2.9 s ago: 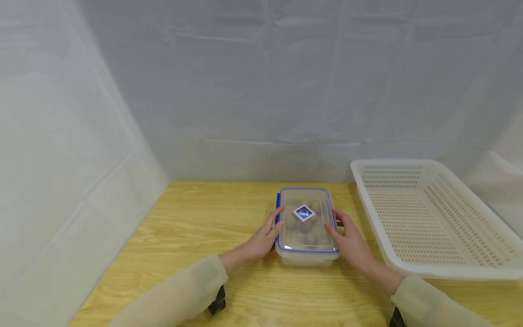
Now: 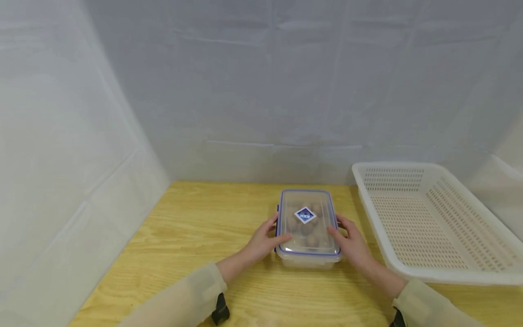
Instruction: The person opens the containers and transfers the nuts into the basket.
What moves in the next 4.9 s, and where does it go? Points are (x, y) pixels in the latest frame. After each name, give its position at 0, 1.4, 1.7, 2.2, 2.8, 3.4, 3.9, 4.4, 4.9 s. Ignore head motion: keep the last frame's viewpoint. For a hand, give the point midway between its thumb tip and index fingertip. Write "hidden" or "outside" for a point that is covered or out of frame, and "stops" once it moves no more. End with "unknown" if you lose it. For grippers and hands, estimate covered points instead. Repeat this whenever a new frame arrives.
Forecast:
clear plastic lid with blue trim: (308, 222) (308, 214) (307, 210) (304, 200) (298, 195) (291, 196) (284, 200) (279, 209) (284, 214)
left hand: (277, 220) (273, 213) (272, 209) (265, 199) (260, 197) (254, 199) (248, 202) (245, 204) (245, 208)
right hand: (322, 219) (326, 209) (326, 204) (325, 200) (321, 199) (315, 202) (308, 206) stops

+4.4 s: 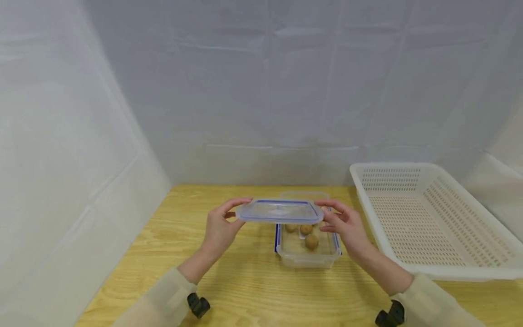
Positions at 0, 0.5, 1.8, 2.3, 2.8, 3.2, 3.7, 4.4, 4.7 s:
clear plastic lid with blue trim: (279, 211) (285, 215) (286, 220) (272, 221) (251, 220) (234, 222) (215, 223) (205, 242) (204, 248)
left hand: (245, 206) (246, 210) (246, 210) (234, 212) (216, 211) (199, 212) (183, 213) (175, 231) (176, 236)
right hand: (309, 206) (311, 208) (309, 213) (297, 213) (276, 214) (258, 216) (238, 217) (225, 236) (224, 242)

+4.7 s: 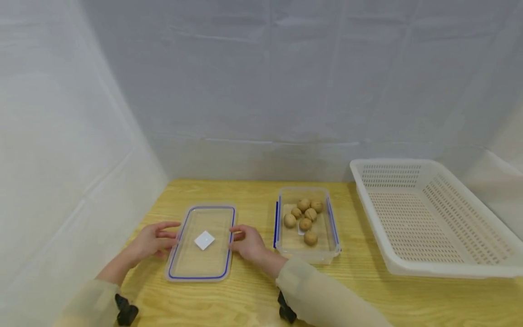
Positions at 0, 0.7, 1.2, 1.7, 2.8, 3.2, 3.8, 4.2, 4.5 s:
left hand: (176, 230) (178, 235) (181, 214) (224, 201) (274, 211) stops
right hand: (224, 237) (223, 237) (237, 224) (289, 211) (300, 227) (298, 231) (298, 237) (298, 233) (301, 227)

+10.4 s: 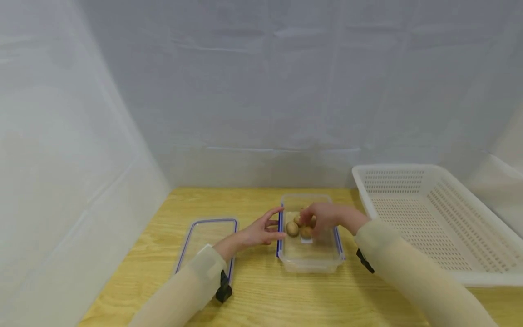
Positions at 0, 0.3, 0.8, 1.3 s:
right hand: (298, 229) (296, 236) (293, 239) unknown

